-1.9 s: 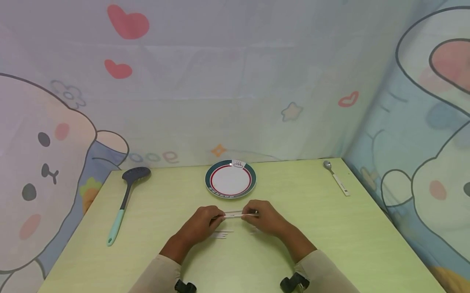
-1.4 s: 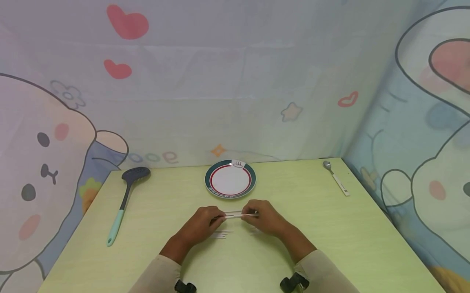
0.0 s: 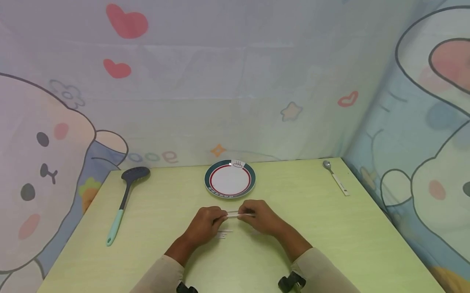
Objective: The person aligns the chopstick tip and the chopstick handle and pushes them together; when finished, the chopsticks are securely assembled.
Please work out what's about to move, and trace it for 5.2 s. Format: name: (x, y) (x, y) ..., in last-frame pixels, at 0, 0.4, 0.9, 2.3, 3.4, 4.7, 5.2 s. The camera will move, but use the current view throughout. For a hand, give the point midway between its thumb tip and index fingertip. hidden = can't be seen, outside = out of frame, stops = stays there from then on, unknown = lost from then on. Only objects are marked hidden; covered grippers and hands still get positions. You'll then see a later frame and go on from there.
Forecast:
white chopstick half: (225, 231) (225, 231) (225, 231) (223, 231) (226, 218) (229, 219) (231, 218)
white chopstick half: (254, 228) (254, 228) (254, 228) (252, 227) (243, 218) stops
left hand: (228, 213) (226, 215) (218, 217) (219, 224) (223, 211) (228, 216) (230, 215)
right hand: (237, 213) (240, 214) (249, 213) (249, 221) (242, 215) (239, 216) (237, 215)

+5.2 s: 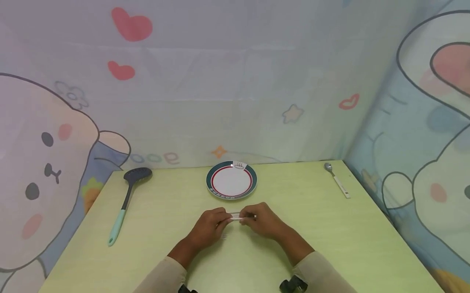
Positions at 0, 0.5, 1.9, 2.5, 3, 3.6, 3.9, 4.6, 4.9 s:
white chopstick half: (221, 235) (221, 235) (221, 235) (221, 235) (220, 233) (226, 217) (229, 220) stops
white chopstick half: hidden (261, 231) (261, 231) (261, 231) (261, 228) (243, 218) stops
left hand: (231, 216) (225, 217) (217, 222) (216, 226) (216, 227) (219, 214) (223, 215) (227, 218) (228, 218)
right hand: (238, 216) (249, 215) (256, 218) (260, 221) (259, 221) (248, 217) (245, 216) (242, 218) (241, 218)

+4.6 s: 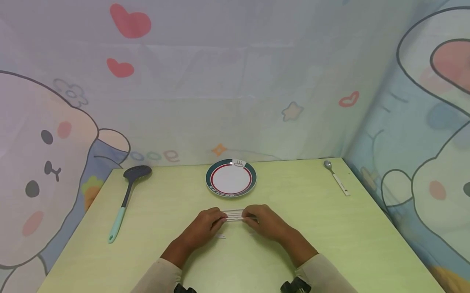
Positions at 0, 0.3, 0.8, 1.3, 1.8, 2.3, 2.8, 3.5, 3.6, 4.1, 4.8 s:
white chopstick half: (220, 236) (220, 236) (220, 236) (220, 236) (220, 236) (220, 236) (220, 236) (217, 232) (217, 231) (226, 219) (228, 220)
white chopstick half: (259, 232) (259, 232) (259, 232) (259, 232) (259, 232) (259, 232) (259, 232) (262, 228) (261, 227) (244, 220) (242, 219)
left hand: (227, 215) (227, 216) (230, 214) (223, 219) (220, 220) (219, 218) (215, 225) (214, 226) (214, 225) (220, 215) (225, 216)
right hand: (241, 215) (241, 216) (240, 215) (251, 216) (255, 218) (258, 216) (259, 221) (259, 220) (259, 221) (247, 217) (241, 217)

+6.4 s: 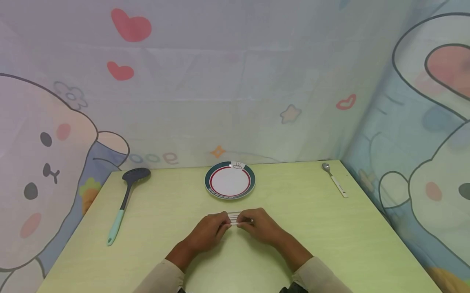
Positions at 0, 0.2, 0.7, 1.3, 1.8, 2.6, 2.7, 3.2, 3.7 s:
white chopstick half: (218, 240) (218, 240) (218, 240) (218, 240) (218, 240) (230, 226) stops
white chopstick half: (257, 236) (257, 236) (257, 236) (257, 236) (255, 237) (242, 227) (241, 226) stops
left hand: (229, 221) (228, 222) (219, 222) (215, 223) (215, 234) (225, 222) (226, 222) (227, 222) (231, 222)
right hand: (235, 220) (235, 221) (253, 220) (256, 220) (254, 231) (244, 223) (243, 223) (240, 223) (237, 223)

